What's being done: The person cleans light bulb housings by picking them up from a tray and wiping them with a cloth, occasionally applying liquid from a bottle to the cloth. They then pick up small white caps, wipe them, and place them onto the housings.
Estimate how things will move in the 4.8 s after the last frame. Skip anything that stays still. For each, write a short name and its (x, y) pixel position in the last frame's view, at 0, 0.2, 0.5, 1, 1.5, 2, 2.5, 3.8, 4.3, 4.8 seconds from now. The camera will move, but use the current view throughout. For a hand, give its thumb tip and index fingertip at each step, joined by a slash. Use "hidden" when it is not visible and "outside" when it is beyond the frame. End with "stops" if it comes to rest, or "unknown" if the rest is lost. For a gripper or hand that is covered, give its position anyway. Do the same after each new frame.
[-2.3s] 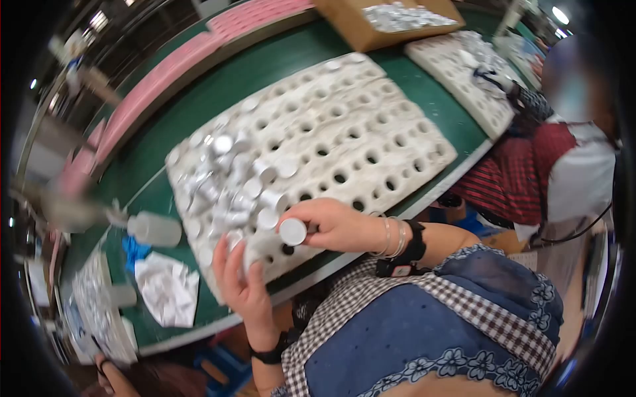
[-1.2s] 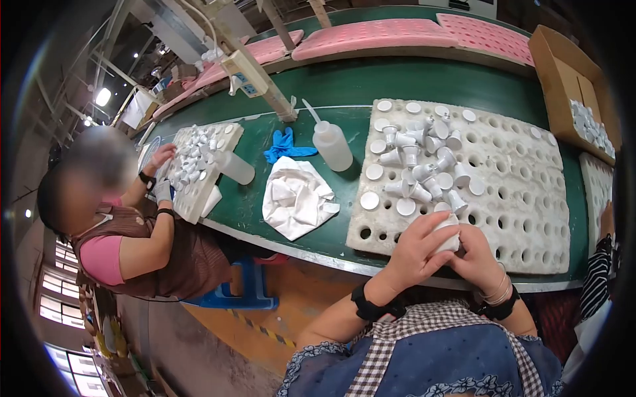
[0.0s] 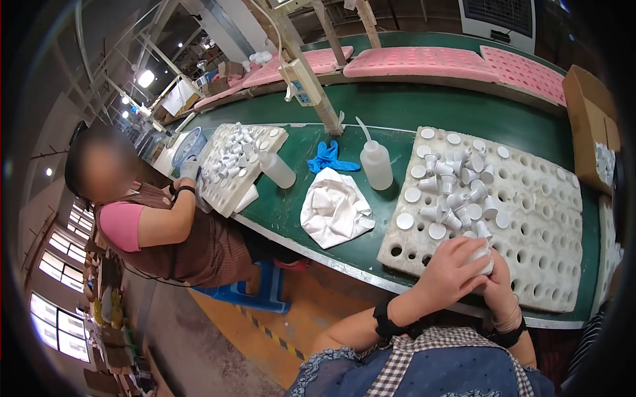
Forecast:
small white wiping cloth: (481, 258) (482, 258) (485, 265) (487, 264) (481, 252) (474, 244) (481, 253) (472, 264) (464, 255) (474, 259)
left hand: (481, 276)/(488, 256) (484, 283)/(493, 265) (481, 275)/(485, 257) (483, 276)/(491, 257) (485, 271)/(490, 261) (471, 246)/(476, 236) (477, 269)/(482, 253) (473, 270)/(478, 254) (470, 263)/(470, 251) (477, 268)/(480, 250)
right hand: (471, 273)/(470, 254) (472, 272)/(470, 256) (472, 274)/(474, 255) (477, 273)/(473, 258) (478, 269)/(480, 257) (474, 275)/(474, 261) (484, 273)/(483, 246) (479, 282)/(495, 237) (481, 279)/(488, 244) (495, 262)/(481, 244)

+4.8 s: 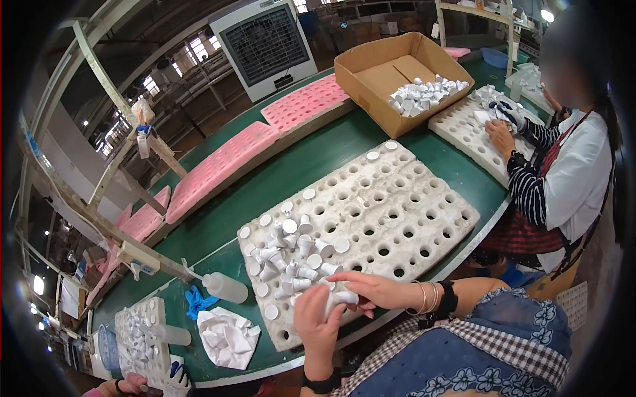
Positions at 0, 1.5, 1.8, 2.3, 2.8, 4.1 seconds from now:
small white wiping cloth: (328, 300) (332, 292) (314, 300) (320, 304) (322, 310) (318, 304)
white bulb housing: (346, 297) (348, 295) (340, 295) (332, 296) (335, 298) (337, 292)
left hand: (339, 302)/(326, 291) (340, 301)/(328, 290) (326, 301)/(313, 289) (330, 303)/(320, 291) (333, 306)/(322, 298) (328, 303)/(315, 293)
right hand: (348, 285)/(330, 282) (347, 287)/(329, 281) (344, 287)/(326, 283) (336, 304)/(323, 287) (335, 300)/(333, 300) (340, 296)/(332, 287)

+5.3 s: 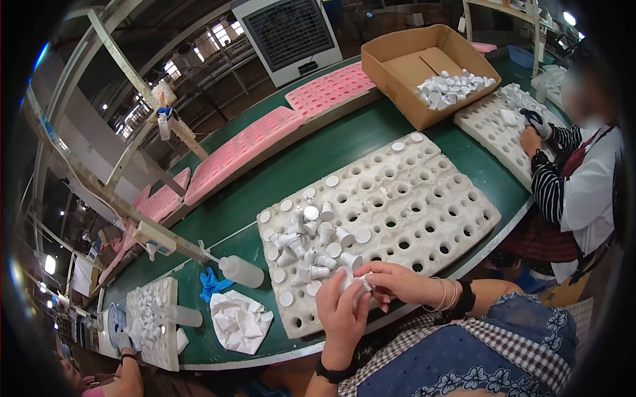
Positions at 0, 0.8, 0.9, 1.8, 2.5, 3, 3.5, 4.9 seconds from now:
small white wiping cloth: (350, 286) (347, 291) (344, 290) (332, 285) (331, 285) (333, 285) hidden (338, 304)
white bulb housing: (365, 283) (364, 286) (360, 287) (357, 281) (356, 283) (360, 287) (376, 261) hidden
white bulb housing: (363, 235) (363, 235) (363, 235) (363, 235) (363, 235) (363, 235) (363, 235) (367, 214)
left hand: (360, 293)/(348, 281) (352, 288)/(342, 275) (354, 289)/(347, 278) (342, 290)/(335, 275) (338, 285)/(334, 276) (342, 291)/(337, 279) (323, 297)/(320, 285) (343, 309)/(340, 294)
right hand: (367, 280)/(352, 277) (364, 273)/(359, 287) (361, 285)/(356, 291) (364, 279)/(352, 277) (359, 289)/(348, 276) (364, 273)/(354, 286) (378, 249)/(365, 261) (367, 225)/(362, 216)

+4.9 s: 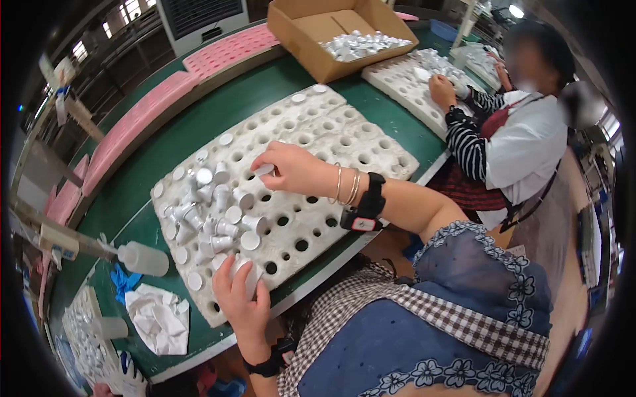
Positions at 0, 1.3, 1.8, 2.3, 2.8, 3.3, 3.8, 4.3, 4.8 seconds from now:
small white wiping cloth: (249, 279) (261, 251) (263, 250) (266, 243) (272, 243) (241, 243) (260, 259) (260, 265) (247, 260)
white bulb housing: (264, 170) (274, 255) (274, 255) (277, 250) (282, 250) (276, 251) (270, 234) (277, 257) (277, 251)
left hand: (258, 284)/(249, 267) (268, 257)/(259, 244) (266, 256)/(257, 245) (271, 253)/(266, 242) (274, 255)/(269, 241) (250, 251)/(239, 238) (269, 261)/(251, 246) (270, 265)/(252, 253) (261, 267)/(245, 252)
right hand: (265, 183)/(259, 173) (283, 262)/(276, 255) (282, 262)/(277, 254) (282, 259)/(276, 248) (285, 257)/(276, 248) (278, 260)/(272, 252) (273, 237)/(259, 232) (283, 264)/(252, 230) (282, 262)/(262, 241)

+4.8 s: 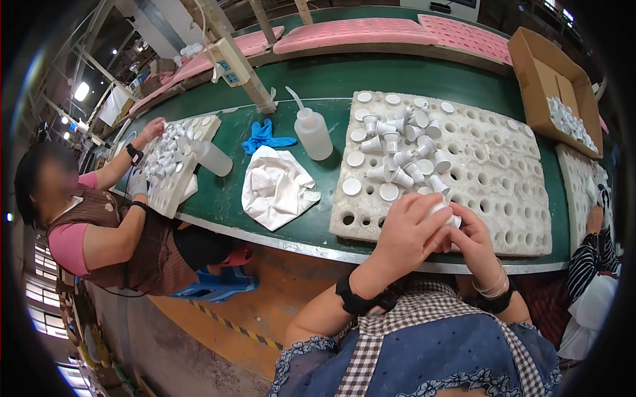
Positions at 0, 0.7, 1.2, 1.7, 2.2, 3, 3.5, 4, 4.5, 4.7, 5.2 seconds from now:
small white wiping cloth: (437, 208) (424, 215) (431, 213) (427, 218) (446, 208) (457, 205) (446, 188) (430, 177) (406, 193) stops
white bulb housing: (453, 221) (448, 219) (452, 222) (448, 225) (452, 220) (458, 218) (459, 218) (459, 219) (518, 172) (568, 105) hidden
left hand: (441, 223)/(443, 202) (437, 222)/(432, 203) (437, 220)/(435, 194) (441, 225)/(435, 205) (446, 225)/(452, 206) (460, 223)/(460, 208) (451, 209)/(457, 194) (433, 200)/(437, 185) (404, 206)/(409, 193) (406, 209)/(410, 196) (414, 216)/(418, 202)
right hand: (446, 233)/(442, 205) (439, 234)/(443, 199) (461, 215)/(439, 205) (440, 238)/(440, 200) (454, 211)/(435, 199) (453, 226)/(459, 188) (467, 210)/(444, 201) (465, 213)/(448, 211) (525, 164)/(512, 164) (573, 105)/(563, 101) (457, 125)/(459, 111)

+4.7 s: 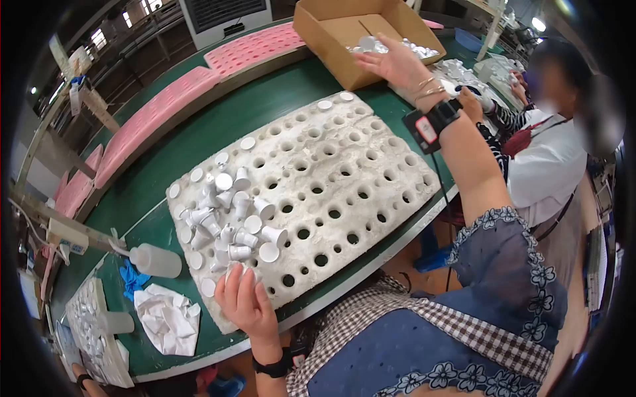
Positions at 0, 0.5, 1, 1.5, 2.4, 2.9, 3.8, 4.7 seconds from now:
small white wiping cloth: (241, 271) (247, 272) (242, 275) (259, 284) (273, 274) (288, 275) (287, 276) (280, 284)
white bulb housing: (247, 143) (247, 143) (256, 138) (295, 276) (303, 267) (308, 264) (309, 273) (297, 282)
left hand: (255, 284)/(248, 272) (267, 282)/(258, 272) (265, 283)/(256, 272) (275, 292)/(254, 276) (296, 288)/(285, 273) (304, 285)/(289, 268) (296, 278)/(282, 267) (292, 282)/(279, 266)
right hand: (375, 38)/(362, 44) (259, 159)/(256, 142) (255, 126)/(255, 129) (312, 289)/(290, 273) (299, 280)/(290, 269) (306, 279)/(291, 269) (314, 292)/(290, 248) (306, 291)/(276, 271)

